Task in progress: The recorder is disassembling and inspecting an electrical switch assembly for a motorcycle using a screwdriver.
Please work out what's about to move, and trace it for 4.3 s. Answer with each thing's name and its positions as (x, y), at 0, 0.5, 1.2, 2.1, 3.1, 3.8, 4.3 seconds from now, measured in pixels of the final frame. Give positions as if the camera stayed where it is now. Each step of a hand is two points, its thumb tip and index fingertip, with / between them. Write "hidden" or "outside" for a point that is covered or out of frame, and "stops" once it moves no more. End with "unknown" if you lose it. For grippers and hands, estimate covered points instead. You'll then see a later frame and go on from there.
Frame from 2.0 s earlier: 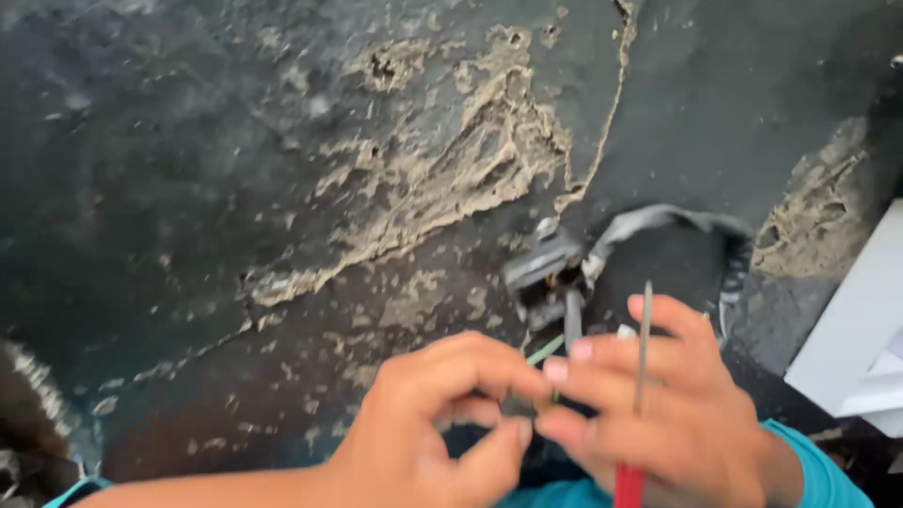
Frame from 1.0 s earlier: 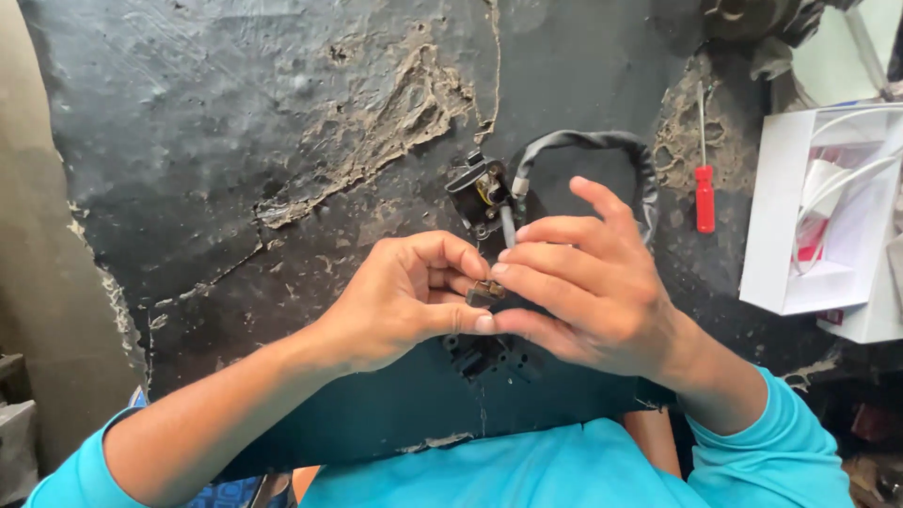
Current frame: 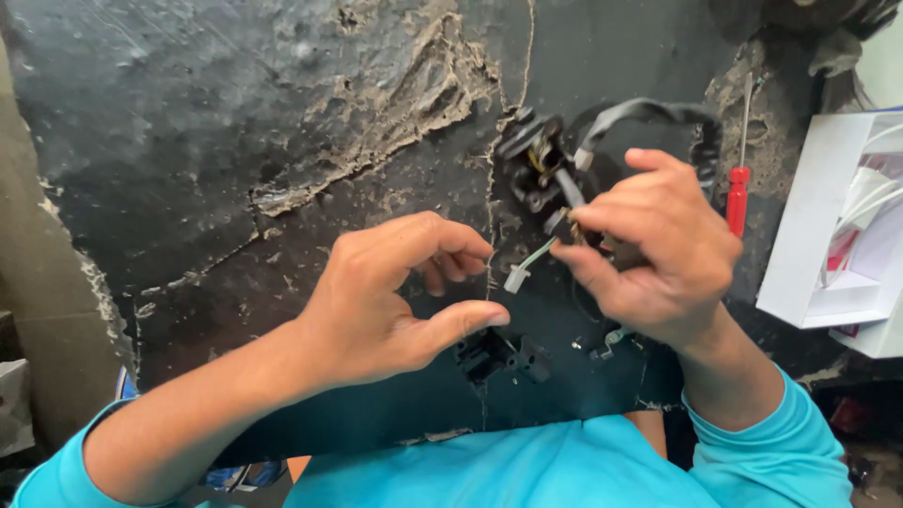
motorcycle switch assembly with wiring harness: (567, 181) (580, 183) (571, 184) (572, 189) (569, 196) (595, 182) (589, 179)
left hand: (499, 319)/(481, 248) (497, 289)/(488, 237) (516, 275)/(509, 243) (517, 276)/(515, 248) (518, 283)/(515, 248) (472, 248)/(468, 191) (515, 279)/(518, 234)
right hand: (549, 254)/(580, 219) (545, 251)/(568, 232) (547, 262)/(555, 236) (546, 270)/(546, 252) (544, 267)/(556, 246) (578, 253)/(593, 228) (558, 242)/(577, 222)

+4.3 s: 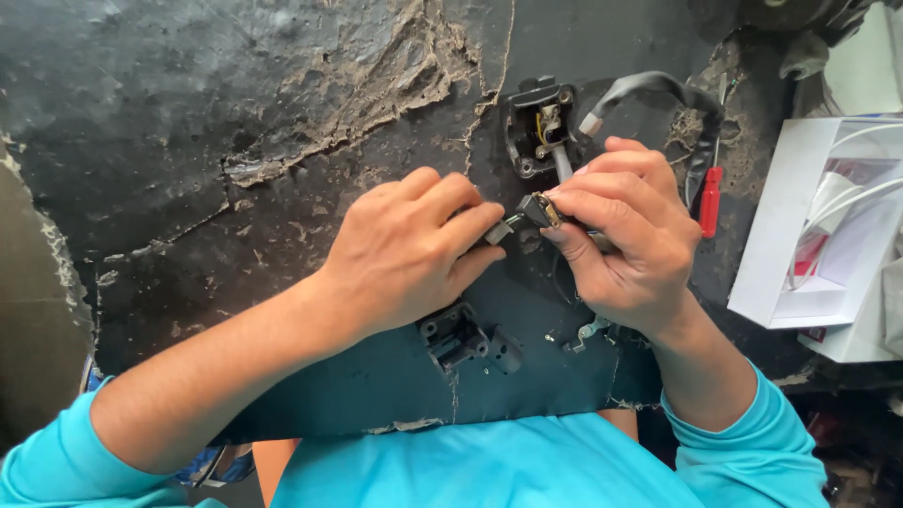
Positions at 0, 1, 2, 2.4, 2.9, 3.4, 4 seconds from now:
motorcycle switch assembly with wiring harness: (566, 155) (558, 157) (555, 161) (553, 163) (550, 171) (551, 169) (544, 164)
black plastic switch housing half: (454, 337) (454, 337) (454, 337) (454, 337) (454, 337) (454, 337) (443, 289)
left hand: (493, 257)/(496, 209) (508, 262)/(508, 199) (498, 268)/(503, 221) (507, 282)/(499, 232) (509, 309)/(495, 250) (483, 300)/(480, 225) (404, 321)/(451, 234)
right hand: (535, 219)/(554, 197) (526, 233)/(531, 215) (521, 240)/(530, 219) (517, 255)/(524, 229) (513, 285)/(519, 253) (519, 250)/(540, 215) (521, 229)/(536, 209)

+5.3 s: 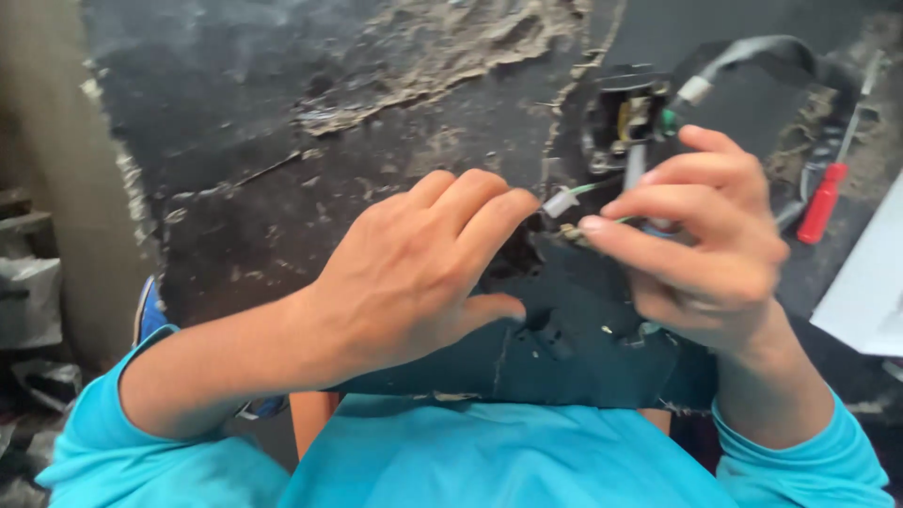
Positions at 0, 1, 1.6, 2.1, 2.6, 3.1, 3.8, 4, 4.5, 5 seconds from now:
motorcycle switch assembly with wiring harness: (646, 148) (653, 171) (668, 192) (678, 196) (687, 206) (692, 201) (680, 190) (672, 190) (665, 184) (691, 180)
black plastic switch housing half: (514, 257) (546, 245) (514, 252) (534, 256) (538, 257) (544, 264) (549, 253) (553, 245) (547, 245) (557, 240)
left hand: (504, 332)/(532, 204) (520, 283)/(537, 190) (502, 290)/(533, 208) (497, 273)/(566, 213) (524, 277)/(562, 222) (520, 260)/(567, 218) (506, 260)/(518, 240) (507, 266)/(512, 243) (513, 274)/(514, 236) (503, 263)/(525, 224)
right hand: (619, 235)/(592, 223) (627, 237)/(644, 224) (562, 264)/(563, 246) (565, 279)/(558, 257) (581, 277)/(567, 252) (587, 280)/(569, 258) (583, 276)/(567, 249) (590, 284)/(567, 251) (582, 278)/(551, 247) (609, 274)/(589, 249)

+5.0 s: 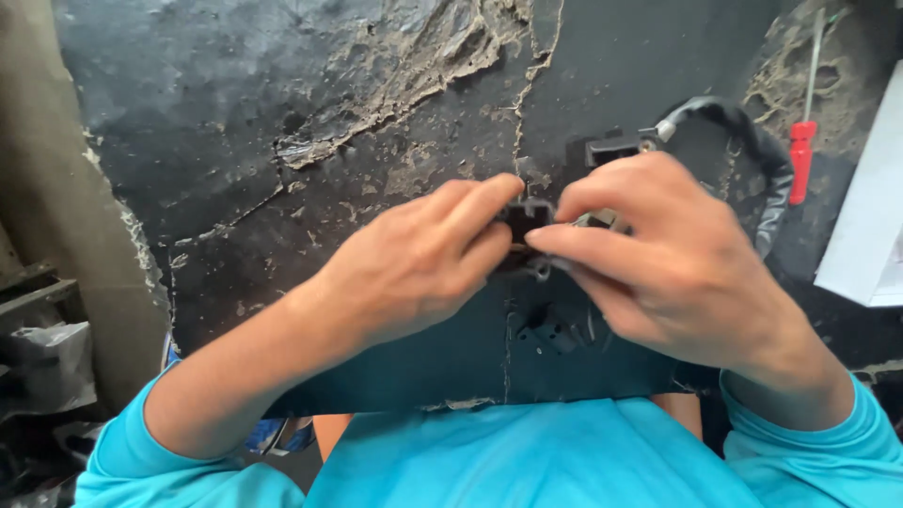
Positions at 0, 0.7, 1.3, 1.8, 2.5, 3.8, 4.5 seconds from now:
motorcycle switch assembly with wiring harness: (635, 161) (684, 197) (617, 173) (634, 195) (638, 240) (608, 242) (600, 246)
black plastic switch housing half: (525, 236) (559, 266) (544, 252) (551, 231) (559, 233) (531, 219) (510, 215)
left hand: (480, 265)/(493, 225) (558, 340)/(534, 272) (523, 314)/(544, 216) (533, 272)/(549, 176) (560, 287)/(569, 184) (507, 254)/(559, 203) (485, 246)/(521, 189)
right hand: (578, 261)/(549, 239) (619, 302)/(606, 233) (582, 258)/(565, 232) (623, 210)/(576, 207) (574, 214)/(638, 186) (567, 204)/(628, 193) (563, 204)/(599, 179)

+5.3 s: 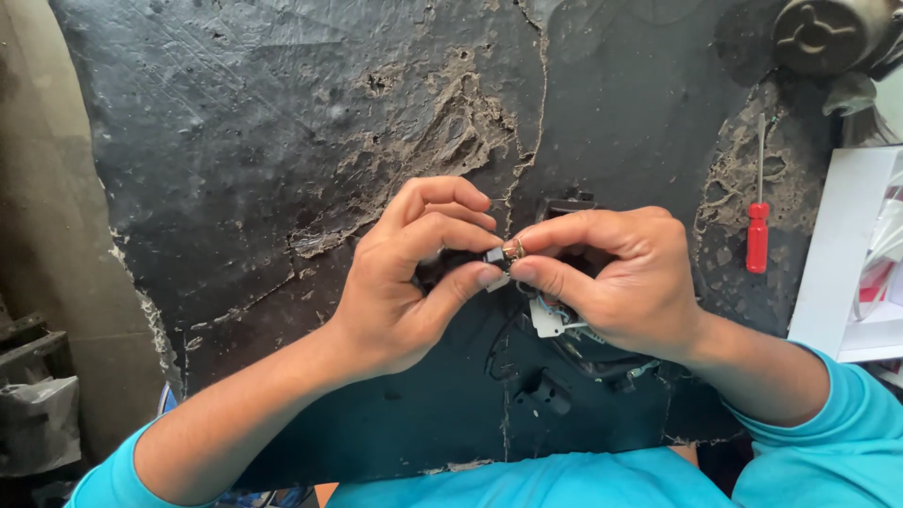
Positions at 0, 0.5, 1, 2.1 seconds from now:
motorcycle switch assembly with wiring harness: (576, 279) (574, 281) (564, 257) (572, 313)
black plastic switch housing half: (454, 268) (450, 266) (470, 256) (486, 283)
left hand: (496, 274)/(491, 247) (490, 268)/(484, 254) (474, 273)/(480, 229) (518, 343)/(504, 225)
right hand: (528, 265)/(524, 245) (522, 276)/(516, 254) (512, 259)/(512, 213) (548, 283)/(542, 284)

